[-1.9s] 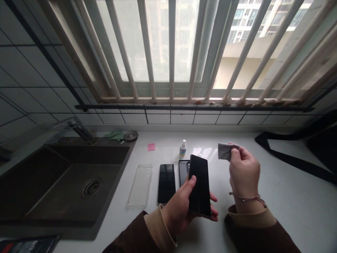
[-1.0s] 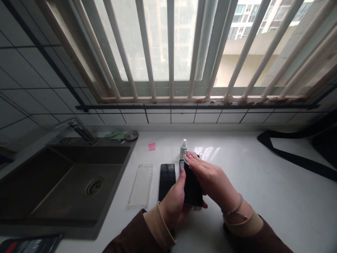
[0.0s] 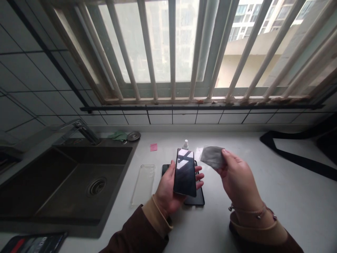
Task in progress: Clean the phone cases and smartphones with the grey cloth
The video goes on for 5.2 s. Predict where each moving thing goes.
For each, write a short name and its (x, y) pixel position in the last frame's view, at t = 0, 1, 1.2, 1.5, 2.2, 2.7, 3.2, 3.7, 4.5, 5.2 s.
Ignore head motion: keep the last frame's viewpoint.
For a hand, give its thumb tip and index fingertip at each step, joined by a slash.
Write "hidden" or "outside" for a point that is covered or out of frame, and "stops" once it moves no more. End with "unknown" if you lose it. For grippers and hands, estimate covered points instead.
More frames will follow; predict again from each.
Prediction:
black smartphone: (185, 173) (178, 173) (174, 170) (176, 171) (189, 187) (194, 195) (179, 173) (193, 194) (177, 173) (190, 188)
grey cloth: (212, 157) (177, 174) (175, 182) (179, 187) (189, 176) (204, 162) (182, 202) (190, 176) (194, 185) (197, 171)
left hand: (175, 160)/(194, 161) (171, 160)/(189, 160) (165, 160)/(182, 159) (168, 158)/(186, 156) (182, 163)/(198, 163) (186, 167)/(208, 185) (169, 159)/(190, 164) (178, 164)/(199, 165) (165, 158)/(186, 161) (180, 164)/(198, 171)
right hand: (220, 149)/(213, 150) (187, 185)/(172, 179) (181, 200)/(168, 188) (187, 180)/(180, 164) (185, 172)/(196, 148) (199, 158)/(205, 165) (181, 216)/(188, 200) (185, 173)/(198, 178) (188, 189)/(202, 184) (192, 166)/(206, 172)

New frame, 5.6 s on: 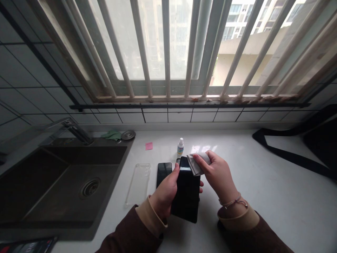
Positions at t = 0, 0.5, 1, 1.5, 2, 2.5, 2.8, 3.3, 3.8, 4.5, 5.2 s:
black smartphone: (186, 190) (185, 190) (182, 181) (166, 169) (157, 166) (179, 185) (184, 191) (175, 176) (181, 193) (178, 182) (166, 166)
grey cloth: (198, 163) (193, 169) (187, 171) (176, 173) (173, 173) (200, 154) (191, 155) (193, 160) (183, 161) (171, 176) (166, 182)
left hand: (178, 163)/(199, 174) (177, 163)/(196, 175) (173, 161)/(189, 164) (156, 157)/(173, 153) (144, 158)/(162, 151) (172, 160)/(193, 171) (178, 164)/(202, 182) (166, 158)/(186, 162) (174, 162)/(198, 174) (166, 158)/(189, 162) (161, 159)/(173, 163)
right hand: (194, 156)/(204, 166) (191, 161)/(192, 167) (186, 166)/(193, 167) (181, 177)/(176, 171) (180, 179)/(171, 170) (202, 151)/(199, 150) (200, 152)/(189, 159) (200, 152)/(191, 156) (188, 164)/(182, 159) (174, 192)/(167, 179) (169, 198)/(161, 195)

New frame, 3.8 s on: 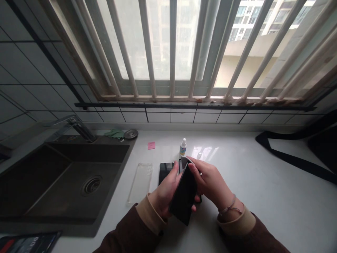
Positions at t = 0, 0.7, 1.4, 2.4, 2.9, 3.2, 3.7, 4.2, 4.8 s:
black smartphone: (184, 193) (178, 181) (167, 165) (166, 166) (182, 172) (194, 173) (221, 186) (219, 183) (214, 182)
grey cloth: (186, 162) (175, 176) (170, 182) (192, 161) (197, 186) (206, 184) hidden hidden hidden
left hand: (178, 162)/(201, 175) (170, 157)/(192, 162) (164, 159)/(176, 163) (157, 154)/(171, 149) (171, 157)/(191, 159) (175, 158)/(190, 158) (174, 159)/(184, 163) (185, 166)/(190, 171) (204, 212)/(199, 193)
right hand: (191, 164)/(185, 160) (178, 191)/(171, 178) (172, 197)/(165, 195) (197, 167)/(196, 167) (186, 167)/(186, 178) (194, 164)/(192, 175) (216, 174)/(222, 188) (212, 174)/(219, 187) (213, 175)/(218, 185)

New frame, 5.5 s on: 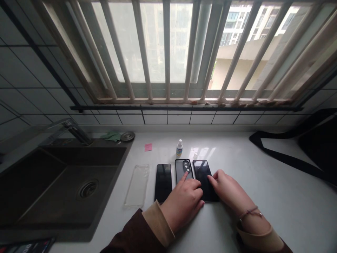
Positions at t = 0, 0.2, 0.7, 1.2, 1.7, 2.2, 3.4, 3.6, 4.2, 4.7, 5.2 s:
black smartphone: (205, 180) (194, 187) (194, 187) (194, 187) (194, 187) (194, 187) (194, 187) (194, 187) (194, 187) (194, 187) (199, 180)
grey cloth: hidden hidden (205, 190) (193, 182) (174, 174) (167, 176) (168, 150) (171, 152) (178, 151) stops
small white spray bottle: (180, 148) (180, 148) (180, 148) (180, 148) (178, 149) (163, 150) (165, 149) stops
left hand: (204, 205)/(204, 199) (207, 203)/(206, 190) (197, 179)/(194, 183) (192, 175)/(189, 179) (181, 167)/(179, 170) (182, 169)/(180, 172) (171, 163)/(172, 165) (174, 164)/(174, 166) (179, 175)/(180, 178) (176, 173)/(173, 175) (178, 177)/(175, 179)
right hand: (210, 176)/(213, 181) (208, 170)/(212, 176) (200, 176)/(196, 177) (195, 174)/(195, 179) (179, 143)/(181, 139) (162, 146)/(164, 145) (178, 147)/(180, 151) (183, 148)/(185, 151) (198, 167)/(206, 165) (196, 170)/(203, 166) (197, 174)/(204, 165)

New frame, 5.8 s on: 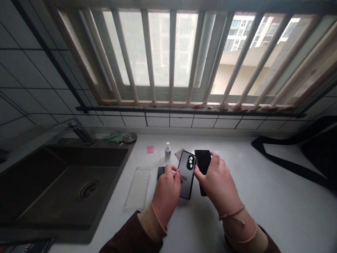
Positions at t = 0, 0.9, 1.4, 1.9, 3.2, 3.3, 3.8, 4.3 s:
black smartphone: (203, 167) (188, 171) (186, 173) (180, 172) (182, 174) (189, 181) (195, 186) (193, 187)
black-rimmed phone case: (186, 174) (180, 169) (181, 170) (179, 173) (182, 176) (188, 185) (191, 191) (190, 192)
left hand: (178, 171)/(178, 170) (176, 167)/(181, 161) (178, 168)/(182, 165) (166, 163)/(175, 160) (172, 164)/(181, 164) (179, 168)/(187, 169) (185, 171)/(191, 173) (183, 171)/(190, 173)
right hand: (198, 165)/(210, 153) (184, 177)/(189, 161) (182, 178)/(187, 162) (189, 170)/(186, 161) (202, 162)/(190, 166) (204, 158)/(191, 164) (202, 157)/(192, 164) (201, 158)/(194, 160)

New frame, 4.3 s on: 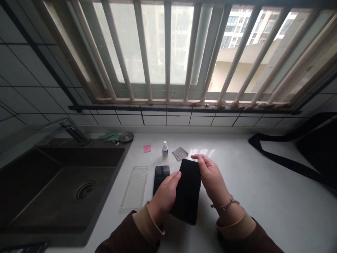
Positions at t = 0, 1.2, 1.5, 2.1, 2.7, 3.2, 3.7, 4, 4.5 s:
black smartphone: (187, 191) (182, 198) (195, 176) (193, 174) (178, 160) (184, 163) (189, 178) (189, 183) (187, 184)
black-rimmed phone case: (187, 191) (182, 198) (195, 176) (193, 174) (178, 160) (184, 163) (189, 178) (189, 183) (187, 184)
black smartphone: (161, 177) (161, 177) (161, 177) (161, 177) (161, 177) (161, 177) (161, 177) (161, 177) (165, 186)
left hand: (180, 171)/(187, 172) (176, 166)/(183, 173) (185, 171)/(191, 183) (184, 171)/(187, 182) (169, 164)/(176, 170) (176, 167)/(182, 174) (167, 166)/(169, 171) (168, 173)/(159, 166) (167, 177)/(158, 162)
right hand: (198, 157)/(191, 159) (190, 163)/(196, 181) (212, 152)/(205, 169) (209, 152)/(203, 171) (182, 171)/(184, 188) (198, 157)/(189, 166) (194, 161)/(190, 170) (192, 165)/(190, 175) (192, 168)/(193, 172)

